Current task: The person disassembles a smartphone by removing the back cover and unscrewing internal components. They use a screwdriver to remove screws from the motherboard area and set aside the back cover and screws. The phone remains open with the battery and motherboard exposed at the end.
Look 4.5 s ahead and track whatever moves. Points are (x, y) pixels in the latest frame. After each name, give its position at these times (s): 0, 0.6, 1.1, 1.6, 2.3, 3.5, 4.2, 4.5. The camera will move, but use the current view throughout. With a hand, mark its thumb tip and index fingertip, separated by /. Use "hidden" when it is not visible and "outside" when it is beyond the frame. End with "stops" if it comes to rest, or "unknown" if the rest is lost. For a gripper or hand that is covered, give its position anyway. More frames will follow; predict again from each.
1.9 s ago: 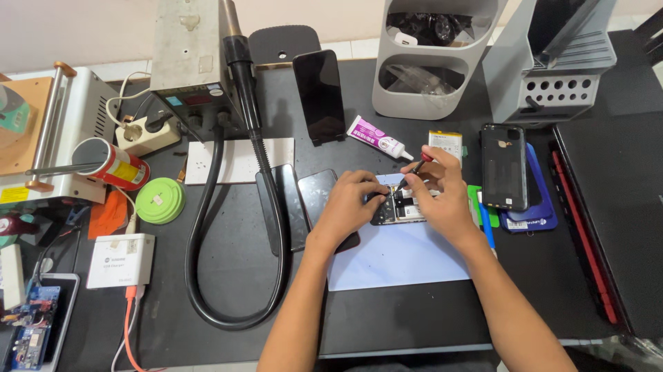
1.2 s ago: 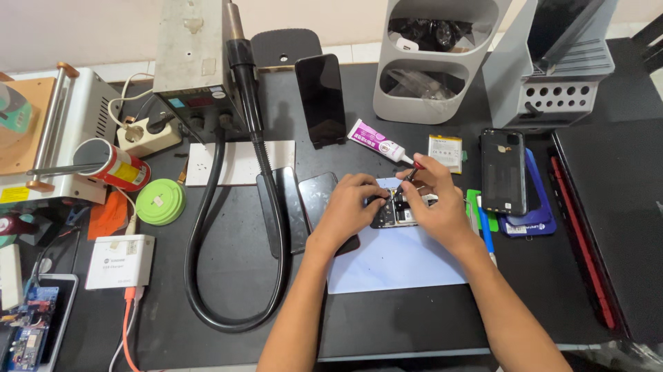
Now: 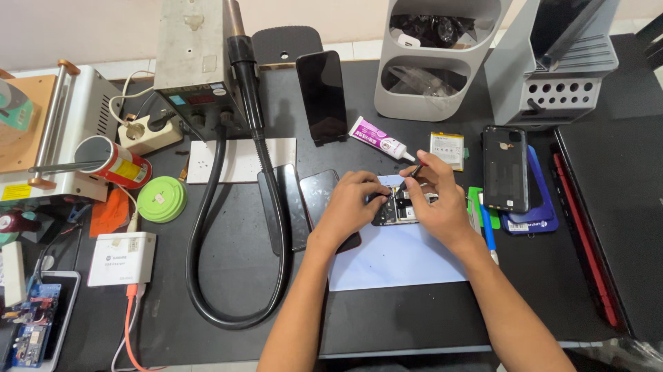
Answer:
precision screwdriver with red cap: (410, 175) (400, 181) (403, 180) (400, 177) (401, 178) (437, 154) (453, 153) (484, 156)
opened smartphone with exposed battery: (408, 207) (409, 206) (409, 206) (408, 206) (408, 207) (409, 204) (409, 220) (412, 218)
left hand: (383, 200)/(387, 192) (383, 201)/(387, 192) (384, 200)/(385, 192) (383, 200)/(385, 187) (383, 200)/(384, 188) (359, 182)/(363, 173) (386, 201)/(383, 190) (412, 249)/(405, 194)
right hand: (408, 183)/(421, 153) (403, 192)/(404, 165) (398, 191)/(408, 159) (399, 192)/(405, 161) (400, 193)/(407, 158) (432, 158)/(463, 129) (445, 159)/(476, 130) (478, 157)/(498, 125)

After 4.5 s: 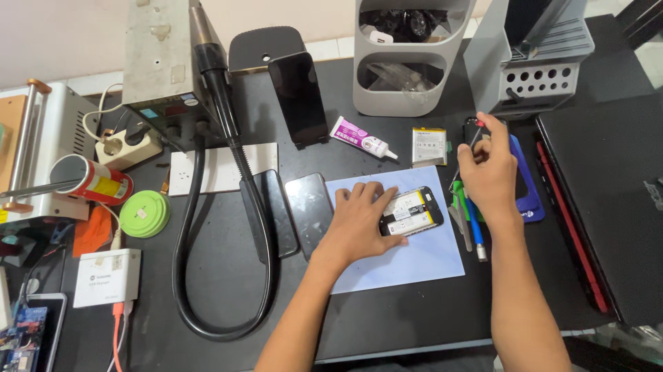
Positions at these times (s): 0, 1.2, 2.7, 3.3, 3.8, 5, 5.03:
precision screwdriver with red cap: (469, 148) (399, 175) (419, 159) (420, 158) (436, 151) (440, 155) (441, 155)
opened smartphone with exposed battery: (401, 215) (397, 232) stops
left hand: (403, 246)/(393, 191) (349, 194)/(351, 191) (364, 185)/(365, 173) (366, 185)/(372, 167) (369, 184)/(369, 170) (346, 176)/(350, 166) (347, 177)/(351, 167)
right hand: (464, 149)/(481, 116) (395, 176)/(418, 149) (410, 160)/(435, 142) (415, 155)/(440, 140) (431, 148)/(460, 132) (439, 163)/(443, 162) (440, 163)/(444, 162)

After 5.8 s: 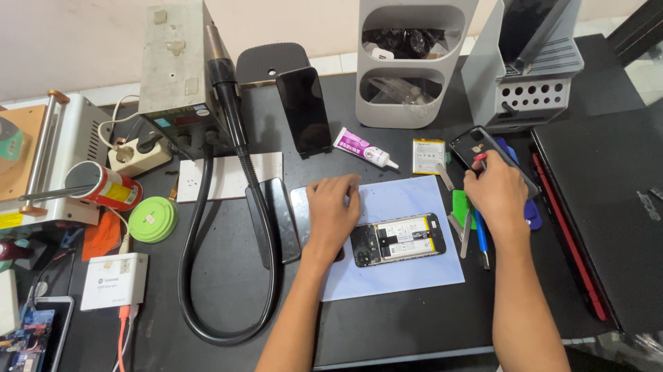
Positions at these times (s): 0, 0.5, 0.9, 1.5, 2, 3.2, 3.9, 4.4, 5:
precision screwdriver with red cap: (481, 159) (472, 162) (502, 153) (495, 151) (413, 191) (431, 182) (424, 174) (451, 163) (453, 169)
left hand: (356, 189)/(357, 179) (355, 192)/(360, 185) (355, 192)/(358, 183) (357, 189)/(359, 177) (384, 201)/(388, 193) (397, 206)/(395, 202) (389, 199)/(389, 197) (413, 222)/(399, 190) (412, 257)/(407, 210)
right hand: (470, 173)/(479, 168) (462, 165)/(473, 167) (490, 157)/(492, 153) (486, 152)/(491, 151) (395, 193)/(394, 198) (450, 165)/(446, 163) (428, 169)/(431, 160) (463, 153)/(465, 147) (457, 156)/(479, 137)

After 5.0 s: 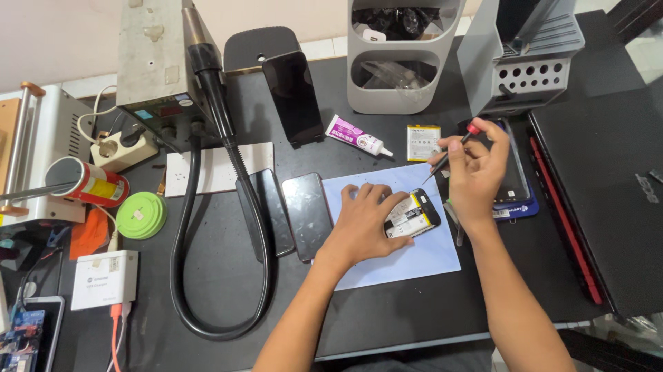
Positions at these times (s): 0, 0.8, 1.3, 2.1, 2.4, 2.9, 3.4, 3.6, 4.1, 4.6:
precision screwdriver with red cap: (449, 155) (414, 155) (414, 154) (411, 153) (412, 153) (425, 148) (431, 144) (429, 147) (413, 161) (412, 162)
opened smartphone with exposed battery: (398, 221) (388, 209) stops
left hand: (408, 245)/(403, 198) (394, 230)/(399, 197) (370, 193)/(382, 179) (362, 182)/(363, 173) (360, 182)/(361, 174) (371, 168)/(373, 164) (375, 161)/(382, 152) (377, 140)/(377, 141) (369, 160)/(374, 165) (371, 164)/(375, 168)
right hand: (453, 142)/(475, 122) (421, 145)/(442, 142) (422, 142)/(442, 140) (420, 140)/(439, 139) (424, 140)/(443, 139) (435, 135)/(456, 132) (444, 132)/(464, 130) (444, 134)/(463, 133) (430, 150)/(447, 148) (426, 154)/(447, 151)

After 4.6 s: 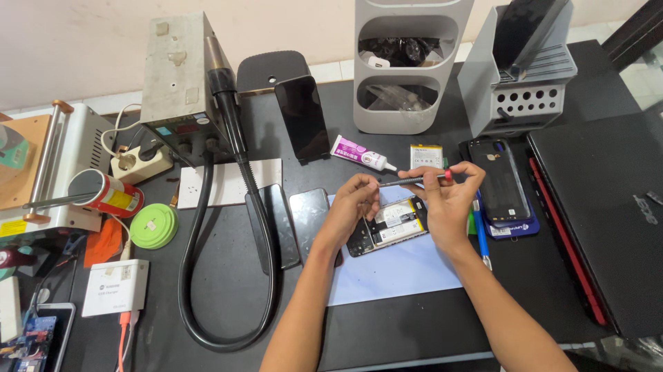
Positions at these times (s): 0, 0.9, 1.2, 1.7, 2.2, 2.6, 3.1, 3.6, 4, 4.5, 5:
precision screwdriver with red cap: (415, 180) (416, 182) (415, 182) (416, 181) (415, 178) (418, 175) (421, 174) (437, 166) (436, 164) stops
left hand: (376, 181)/(379, 185) (376, 177)/(381, 182) (377, 177)/(382, 182) (379, 177)/(384, 182) (378, 176)/(384, 179) (378, 178)/(385, 181) (391, 188)/(392, 179) (385, 181)/(389, 176) (391, 185)/(393, 182) (391, 186)/(393, 183) (385, 187)/(389, 180)
right hand: (429, 172)/(449, 170) (430, 177)/(453, 175) (430, 177)/(453, 175) (424, 177)/(451, 174) (411, 181)/(445, 167) (418, 176)/(450, 160) (421, 171)/(456, 156) (429, 163)/(464, 143) (426, 160)/(455, 148) (425, 159)/(458, 146) (426, 156)/(460, 145)

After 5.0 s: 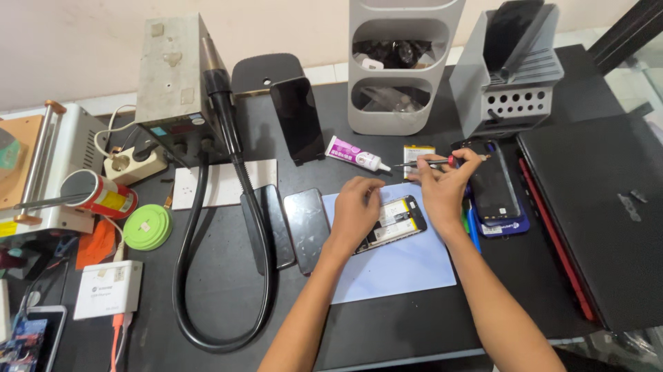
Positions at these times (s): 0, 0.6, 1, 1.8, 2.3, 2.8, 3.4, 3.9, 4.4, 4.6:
precision screwdriver with red cap: (426, 163) (434, 161) (437, 161) (418, 172) (442, 198) (428, 203) (424, 206) (426, 204) stops
left hand: (380, 188)/(383, 180) (388, 161)/(392, 155) (378, 154)/(379, 149) (379, 191)/(376, 186) (395, 215)/(387, 201) (392, 217)/(387, 201) (388, 211)/(384, 197) stops
right hand: (419, 157)/(452, 146) (425, 154)/(459, 145) (429, 153)/(463, 145) (414, 166)/(446, 158) (438, 197)/(472, 181) (426, 205)/(458, 188) (418, 210)/(450, 197) (421, 206)/(455, 194) (424, 200)/(456, 189) (426, 200)/(457, 188)

